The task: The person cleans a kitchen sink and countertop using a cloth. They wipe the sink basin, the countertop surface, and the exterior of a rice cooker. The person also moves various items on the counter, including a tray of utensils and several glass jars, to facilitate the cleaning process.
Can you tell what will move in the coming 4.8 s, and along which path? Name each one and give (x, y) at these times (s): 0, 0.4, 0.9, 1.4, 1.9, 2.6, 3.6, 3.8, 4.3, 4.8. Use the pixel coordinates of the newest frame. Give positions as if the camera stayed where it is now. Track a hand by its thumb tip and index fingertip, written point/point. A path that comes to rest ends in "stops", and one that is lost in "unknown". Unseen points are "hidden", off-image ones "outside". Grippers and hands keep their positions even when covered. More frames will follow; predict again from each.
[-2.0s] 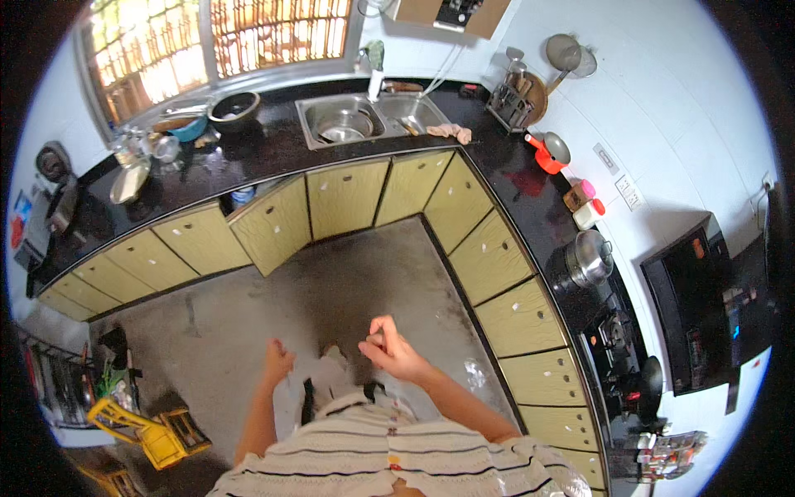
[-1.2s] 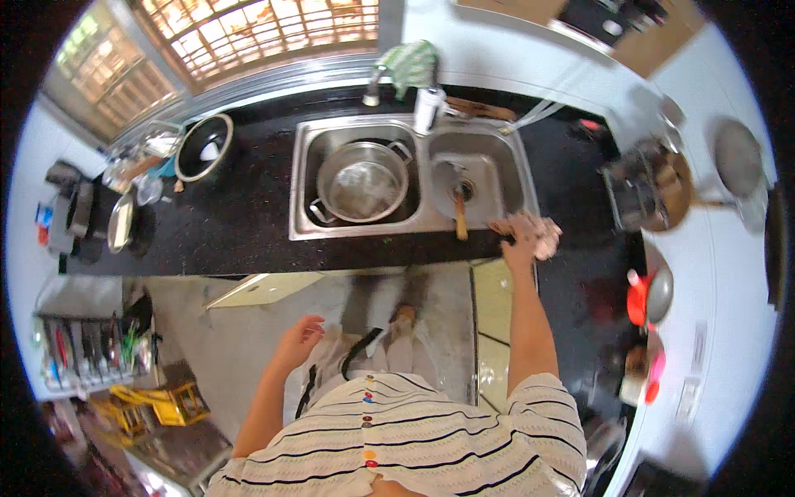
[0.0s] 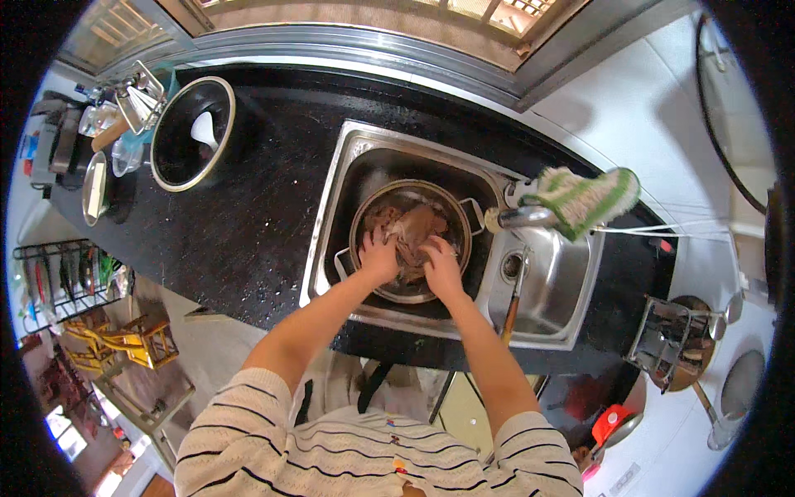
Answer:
pinkish-brown cloth: (411, 231) (399, 239) (397, 241) (394, 244) (382, 241) (390, 260) (399, 250) (398, 247) (386, 252) (396, 257)
left hand: (390, 265)/(392, 234) (396, 245)/(384, 224) (393, 211)/(409, 218) (393, 227)/(397, 228) (401, 249)/(380, 235) (385, 216)/(398, 223) (395, 251)/(378, 239) (400, 249)/(384, 239) (380, 224)/(395, 224) (390, 236)/(395, 235)
right hand: (430, 263)/(420, 250) (403, 246)/(412, 224) (393, 258)/(401, 259) (396, 229)/(403, 234) (394, 261)/(399, 241) (390, 273)/(391, 263) (407, 265)/(403, 242) (414, 256)/(420, 239) (374, 270)/(379, 268) (399, 220)/(406, 228)

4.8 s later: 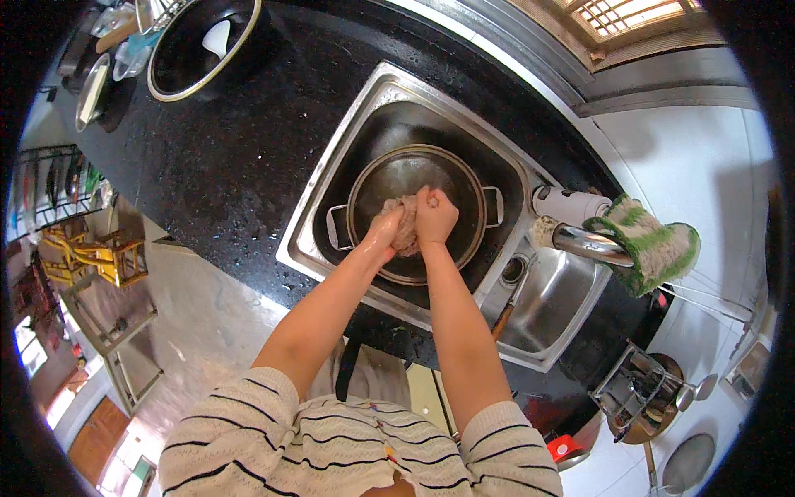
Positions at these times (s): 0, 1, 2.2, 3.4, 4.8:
pinkish-brown cloth: (404, 224) (405, 211) (410, 207) (410, 217) (427, 243)
left hand: (403, 200)/(409, 200) (411, 187)/(425, 188) (410, 222)/(395, 194) (399, 202)/(396, 193) (422, 222)/(443, 236)
right hand: (421, 185)/(425, 196) (383, 236)/(398, 245) (431, 232)/(427, 211) (436, 183)/(433, 190) (464, 212)/(446, 199)

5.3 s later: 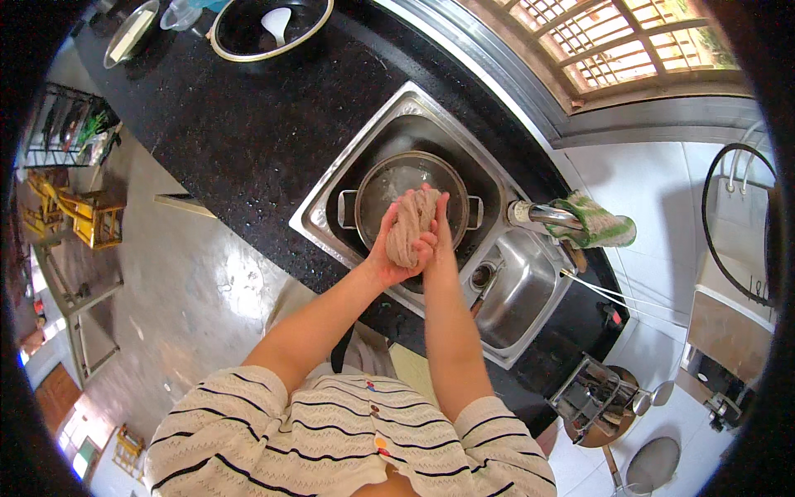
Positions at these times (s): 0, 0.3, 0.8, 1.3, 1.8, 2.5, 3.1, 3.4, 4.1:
pinkish-brown cloth: (411, 226) (420, 226) (415, 229) (415, 241) (436, 256) (426, 225) (422, 226) (420, 227) (398, 184)
left hand: (401, 209)/(433, 214) (436, 228)/(438, 236) (432, 244)/(423, 235) (434, 231)/(432, 239) (452, 260)/(450, 269) (435, 259)/(427, 253) (427, 257)/(427, 246) (422, 244)/(394, 249) (421, 189)/(419, 157)
right hand: (446, 196)/(422, 187) (409, 194)/(416, 191) (412, 203)/(417, 204) (434, 208)/(431, 201) (460, 203)/(446, 218) (433, 191)/(434, 200) (421, 206)/(422, 218) (443, 203)/(431, 209) (410, 244)/(435, 213)

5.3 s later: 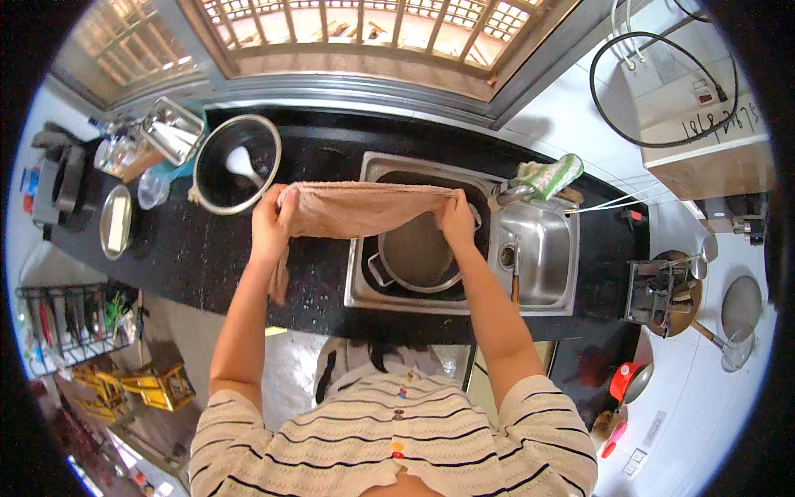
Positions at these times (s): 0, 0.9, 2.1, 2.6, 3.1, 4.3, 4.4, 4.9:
pinkish-brown cloth: (360, 209) (434, 157) (326, 185) (313, 300) (328, 222) (501, 313) (500, 312) (392, 320)
metal spatula with wooden handle: (515, 273) (515, 273) (515, 273) (515, 273) (515, 273) (515, 273) (545, 278) (544, 273)
left hand: (294, 192)/(293, 197) (411, 164)/(413, 147) (322, 215)/(318, 195) (307, 331)/(300, 317) (320, 227)/(310, 206) (493, 331)/(507, 312) (487, 330)/(501, 310) (363, 329)/(376, 311)
right hand: (447, 196)/(446, 199) (480, 154)/(507, 157) (321, 155)/(314, 135) (333, 316)/(322, 283) (332, 205)/(344, 176) (504, 318)/(521, 307) (500, 316)/(517, 305) (391, 336)/(402, 307)

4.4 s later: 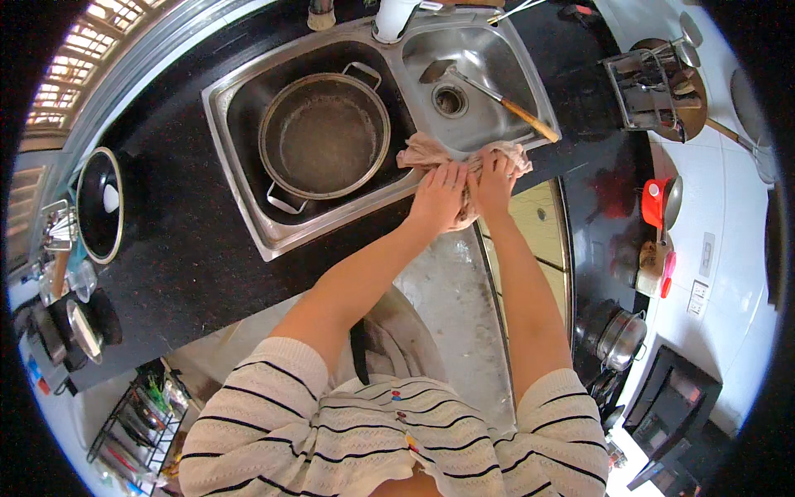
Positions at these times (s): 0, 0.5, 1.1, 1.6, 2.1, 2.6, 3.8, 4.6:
pinkish-brown cloth: (465, 168) (331, 244) (189, 274) (184, 238) (132, 185) (189, 150) (125, 208) (176, 291)
black rice cooker pot with white paddle: (102, 205) (102, 205) (102, 205) (108, 194) (169, 159) (247, 224) (145, 186) (106, 175)
left hand: (458, 197)/(462, 165) (307, 272)/(304, 246) (157, 268)/(136, 264) (200, 266)/(188, 250) (123, 180)/(115, 173) (218, 176)/(206, 147) (134, 201)/(121, 193) (198, 307)/(181, 291)
right hand: (468, 173)/(483, 150) (345, 262)/(335, 222) (155, 228)/(169, 205) (165, 185)/(170, 190) (253, 177)/(256, 177) (331, 278)/(340, 249) (233, 202)/(239, 200) (172, 165)/(191, 165)

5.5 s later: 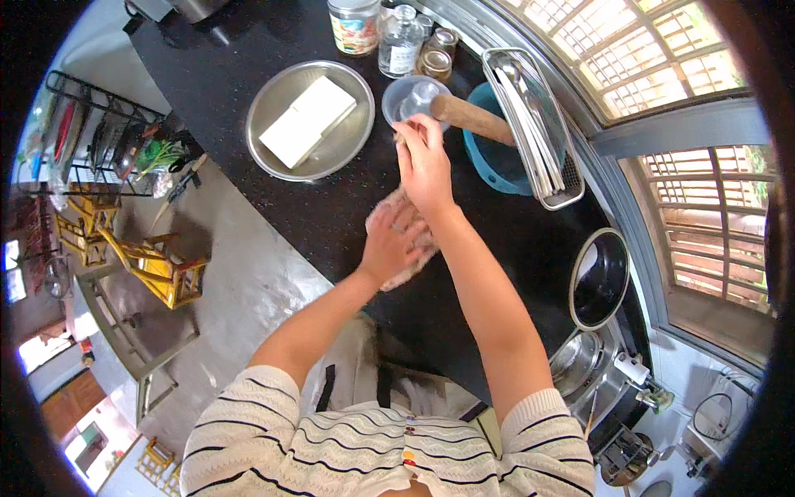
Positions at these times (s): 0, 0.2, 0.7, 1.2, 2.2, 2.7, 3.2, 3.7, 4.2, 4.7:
pinkish-brown cloth: (400, 236) (404, 240) (389, 267) (446, 226) (468, 310) (377, 219) (492, 272) (443, 255) (492, 282) (512, 235)
blue basin with utensil tray and wooden handle: (512, 139) (512, 139) (512, 139) (512, 139) (512, 139) (512, 139) (512, 139) (508, 138) (491, 165) (414, 243)
left hand: (417, 243)/(420, 216) (416, 257)/(421, 232) (359, 300)/(376, 276) (430, 246)/(452, 223) (461, 328)/(476, 296) (274, 173)/(268, 160) (271, 183)/(279, 182) (486, 160)/(464, 143) (446, 182)/(444, 165) (351, 249)/(353, 234)
right hand: (406, 149)/(403, 130) (398, 131)/(390, 112) (416, 291)/(416, 278) (456, 241)/(470, 220) (456, 337)/(485, 321) (344, 223)/(364, 201) (474, 279)/(491, 269) (427, 272)/(439, 253) (480, 294)/(493, 280) (490, 239)/(515, 225)

